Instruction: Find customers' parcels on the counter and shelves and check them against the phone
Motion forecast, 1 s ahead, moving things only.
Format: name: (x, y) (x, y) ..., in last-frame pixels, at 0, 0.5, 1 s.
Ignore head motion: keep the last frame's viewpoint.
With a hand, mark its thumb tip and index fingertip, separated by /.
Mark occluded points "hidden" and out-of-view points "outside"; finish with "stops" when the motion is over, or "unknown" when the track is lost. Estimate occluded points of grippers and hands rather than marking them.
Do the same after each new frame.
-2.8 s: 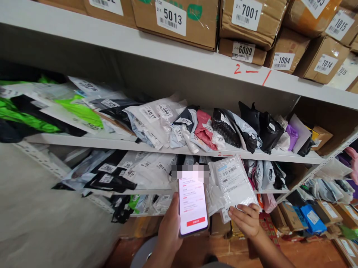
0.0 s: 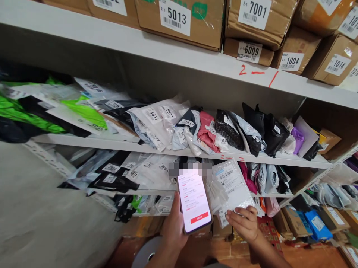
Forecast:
white plastic parcel labeled 7004: (233, 189) (220, 197) (221, 205)
right hand: (233, 217)/(225, 221) (220, 226)/(211, 228) (212, 238)/(206, 234)

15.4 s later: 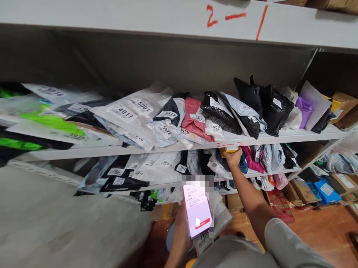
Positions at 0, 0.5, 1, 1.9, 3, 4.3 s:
smartphone: hidden (198, 203) (204, 198) stops
white plastic parcel labeled 7004: hidden (215, 214) (220, 211) (219, 207) (219, 208) (218, 210)
yellow parcel with white label: (230, 150) (231, 170) (232, 169) (230, 168) hidden (232, 170)
right hand: (223, 152)/(238, 146) (227, 182)/(243, 172) stops

